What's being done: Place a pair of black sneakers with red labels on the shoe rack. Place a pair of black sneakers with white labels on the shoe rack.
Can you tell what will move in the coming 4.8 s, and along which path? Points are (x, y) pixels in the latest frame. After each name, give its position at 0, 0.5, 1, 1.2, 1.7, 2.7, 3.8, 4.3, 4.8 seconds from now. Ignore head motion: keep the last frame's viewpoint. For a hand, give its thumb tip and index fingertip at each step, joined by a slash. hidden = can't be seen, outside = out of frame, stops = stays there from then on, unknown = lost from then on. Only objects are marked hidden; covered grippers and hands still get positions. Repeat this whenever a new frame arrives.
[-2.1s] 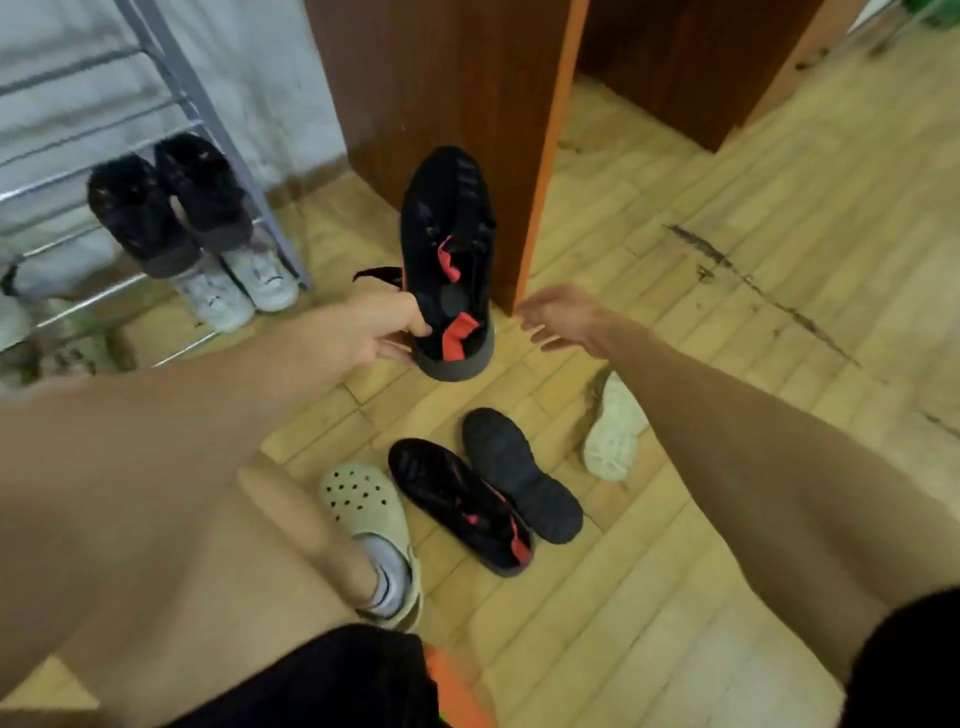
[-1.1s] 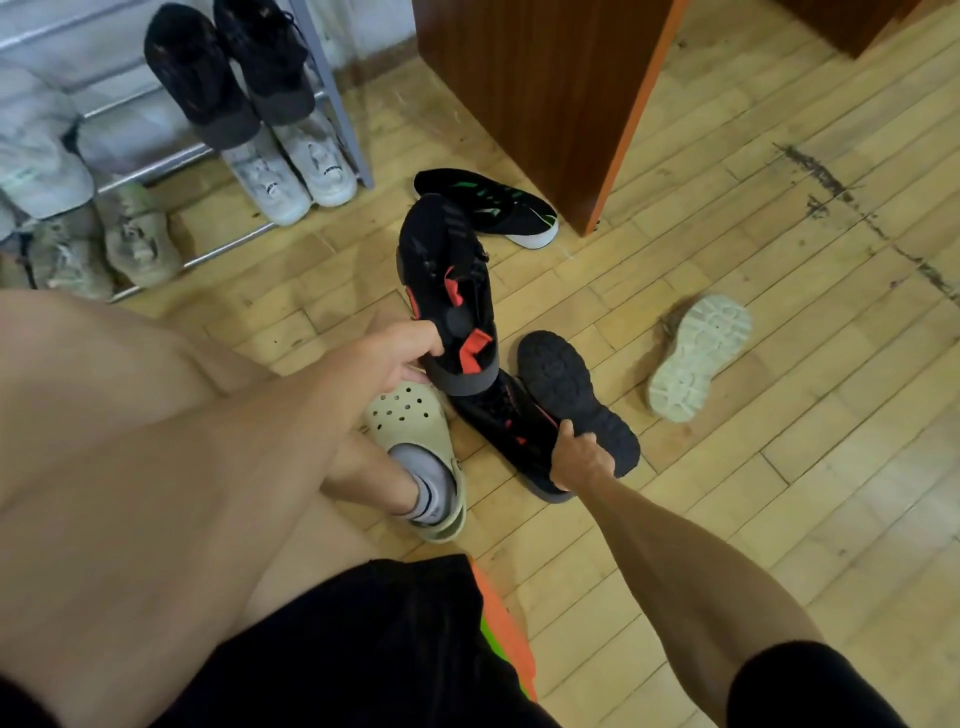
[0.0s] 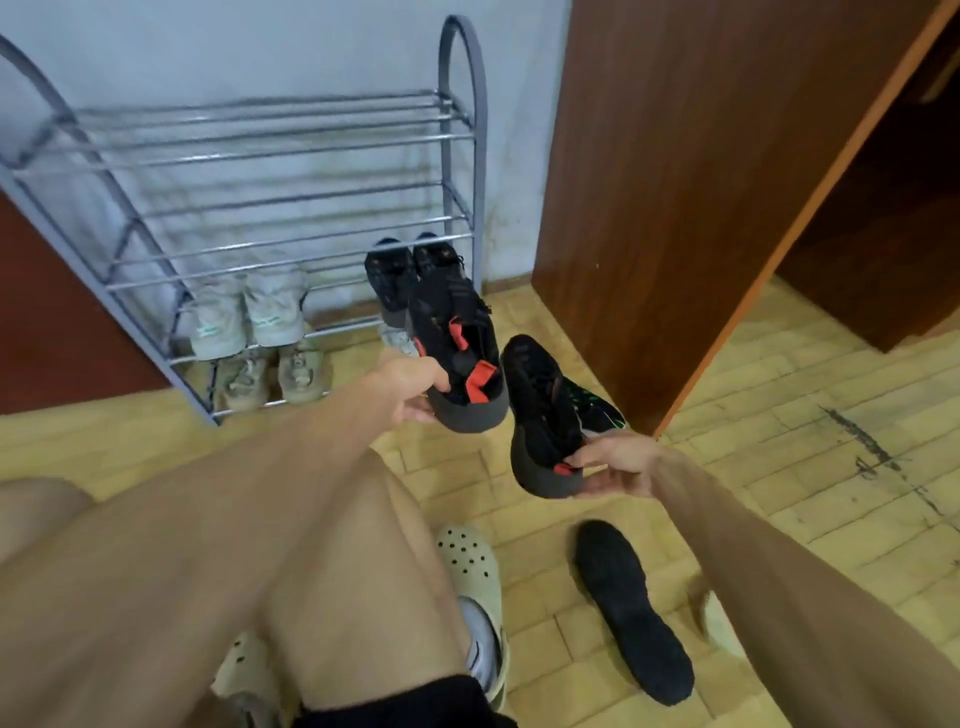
black sneaker with red labels: (454, 345) (352, 261) (369, 210) stops
black sneaker with red labels: (542, 416) (447, 255) (427, 210) (429, 215) (424, 207) stops
black sneaker with white labels: (631, 609) (631, 609) (631, 609) (631, 609) (631, 609) (626, 596) (487, 319) (465, 252) (318, 128)
left hand: (443, 392)/(441, 378) (335, 292)/(335, 284) (355, 230)/(351, 218) (357, 223)/(356, 219) (390, 228)/(394, 225) (558, 520)/(558, 520) (506, 330)/(482, 332) (467, 269)/(467, 255) (307, 152)/(289, 154)
right hand: (564, 468)/(557, 460) (475, 300)/(476, 295) (437, 223)/(440, 219) (440, 218)/(443, 218) (479, 252)/(477, 259) (636, 646)/(656, 619) (507, 372)/(514, 344) (519, 316)/(527, 273) (368, 233)/(377, 215)

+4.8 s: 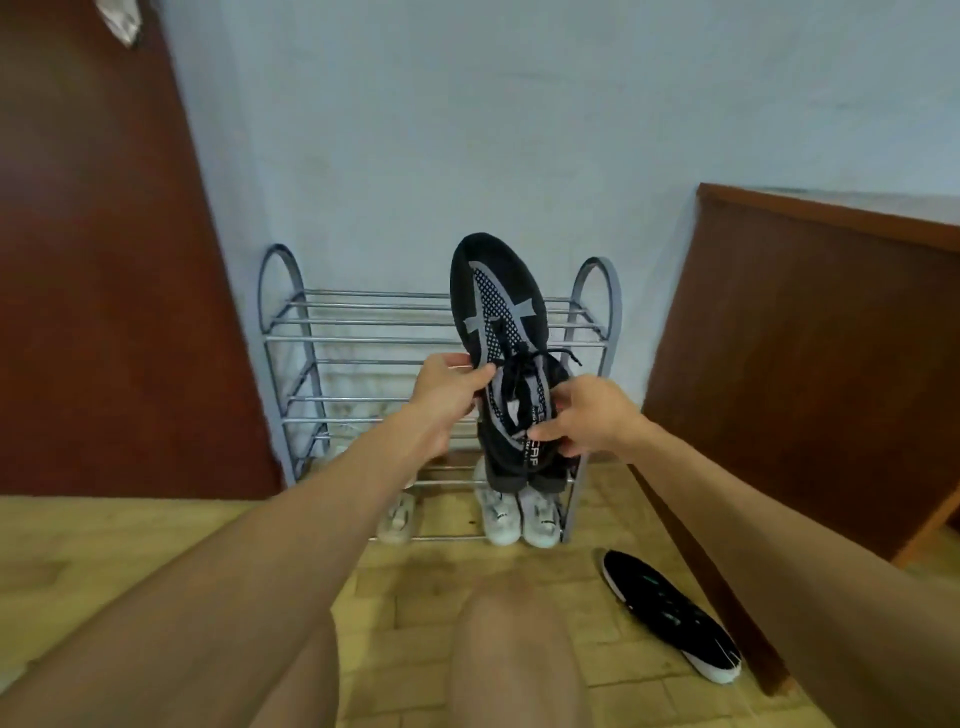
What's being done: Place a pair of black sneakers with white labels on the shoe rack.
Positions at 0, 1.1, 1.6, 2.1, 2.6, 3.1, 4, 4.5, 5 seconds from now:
black sneaker with white labels: (507, 353) (78, 681) outside (83, 688) (227, 514) (411, 424) (396, 389) stops
black sneaker with white labels: hidden outside outside outside (86, 547) (315, 433) (347, 390) stops
left hand: (496, 369)/(476, 363) outside outside outside (63, 578)/(51, 590) (300, 454)/(289, 455) (320, 392)/(329, 398) (230, 459)/(233, 452) (37, 633)/(57, 640)
right hand: (528, 436)/(534, 418) outside/(124, 708) outside outside/(123, 705) (227, 551)/(249, 540) (409, 453)/(419, 452) (402, 392)/(407, 397) (297, 473)/(299, 473) (123, 673)/(121, 673)

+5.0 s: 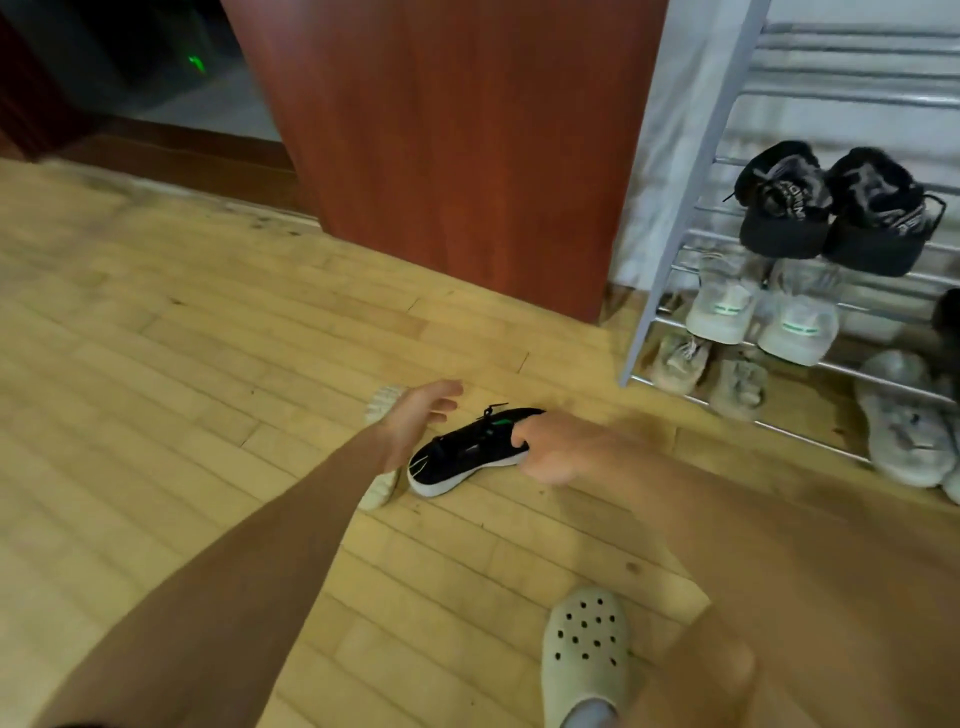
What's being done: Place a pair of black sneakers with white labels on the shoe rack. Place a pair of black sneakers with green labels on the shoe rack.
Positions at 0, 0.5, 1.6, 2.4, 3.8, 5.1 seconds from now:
black sneaker with green labels: (473, 450) (487, 446) (531, 384) outside outside outside
left hand: (468, 387)/(468, 396) (431, 452)/(448, 435) (510, 437)/(500, 438) outside outside outside
right hand: (533, 456)/(520, 450) (544, 469)/(539, 473) (659, 449)/(660, 456) outside outside outside

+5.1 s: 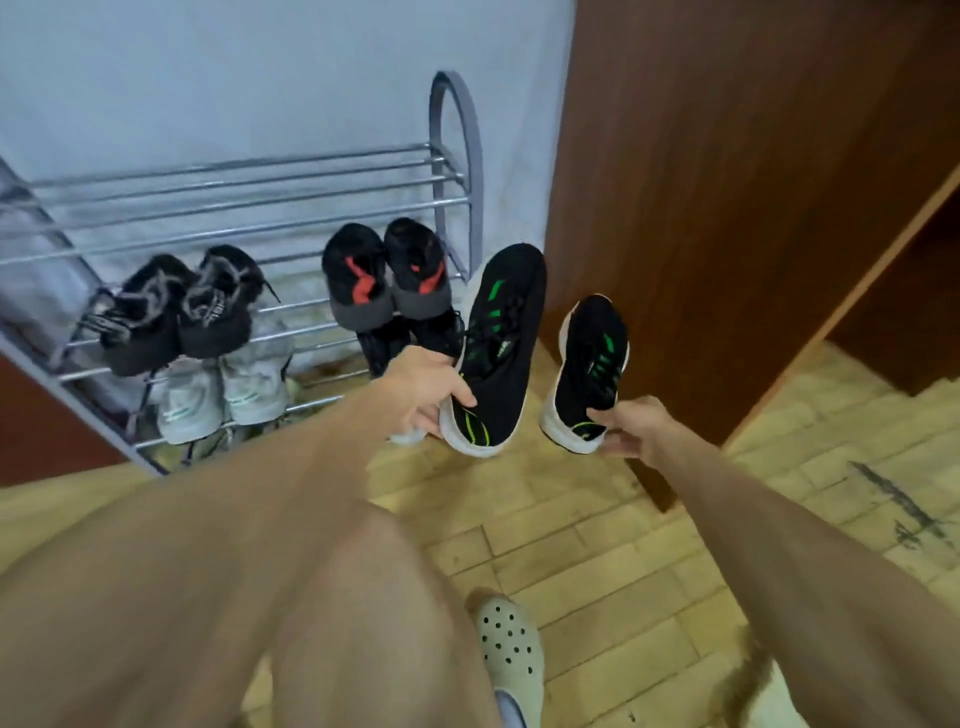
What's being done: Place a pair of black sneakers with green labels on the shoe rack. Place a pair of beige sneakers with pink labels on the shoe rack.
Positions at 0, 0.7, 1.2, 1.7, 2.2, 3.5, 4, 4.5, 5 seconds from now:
black sneaker with green labels: (495, 348) (290, 162) (340, 188) (331, 171) stops
black sneaker with green labels: (586, 372) (401, 127) (406, 173) (400, 166) stops
beige sneaker with pink labels: (775, 702) (775, 702) (775, 702) (775, 702) (775, 702) (762, 649) (713, 648) (661, 604) (424, 353)
left hand: (471, 411)/(477, 389) (257, 187)/(237, 174) (312, 174)/(306, 185) (323, 174)/(331, 181) (569, 398)/(563, 384) (664, 642)/(665, 636) (650, 637)/(653, 633) (593, 599)/(591, 587) (430, 418)/(412, 416)
right hand: (582, 421)/(596, 423) (422, 176)/(433, 171) (418, 182)/(423, 181) (446, 196)/(455, 189) (638, 422)/(624, 410) (748, 703)/(777, 684) (720, 723)/(738, 727) (698, 689)/(695, 670) (473, 438)/(474, 405)

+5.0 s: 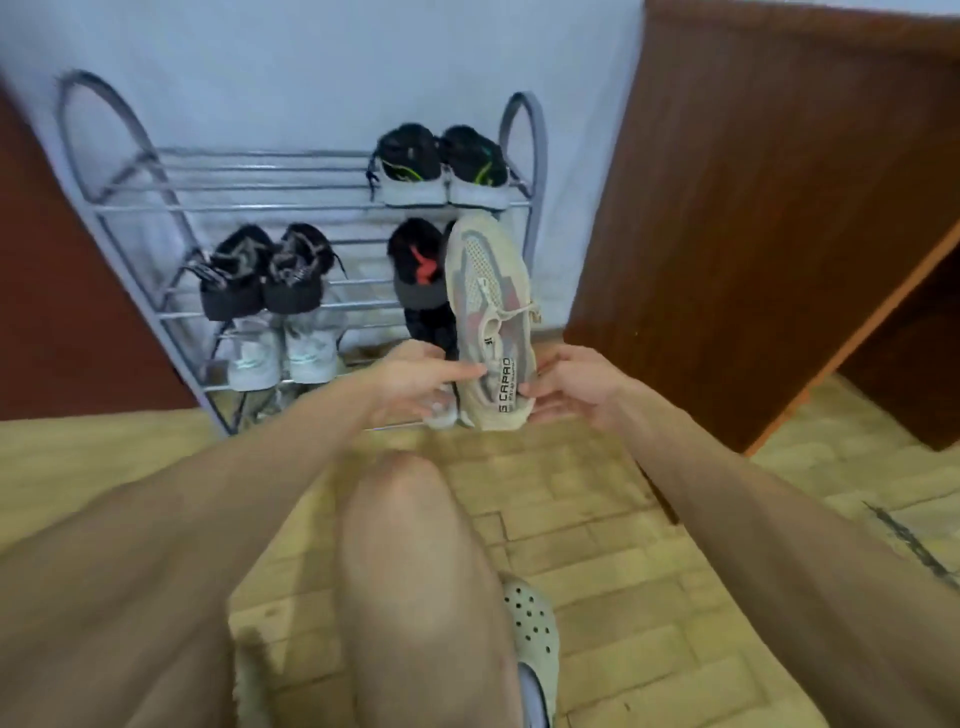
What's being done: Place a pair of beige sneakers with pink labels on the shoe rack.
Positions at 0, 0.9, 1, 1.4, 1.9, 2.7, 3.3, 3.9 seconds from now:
beige sneaker with pink labels: (490, 320) outside outside outside (18, 618) (41, 630) outside (202, 37)
beige sneaker with pink labels: hidden outside outside outside outside outside outside (84, 59)
left hand: (491, 372)/(471, 374) outside outside outside outside outside outside (133, 155)/(122, 158)
right hand: (521, 400)/(524, 374) outside outside (61, 607)/(77, 588) (109, 623)/(116, 612) (135, 619)/(138, 607) (54, 390)/(83, 352) (305, 163)/(321, 161)

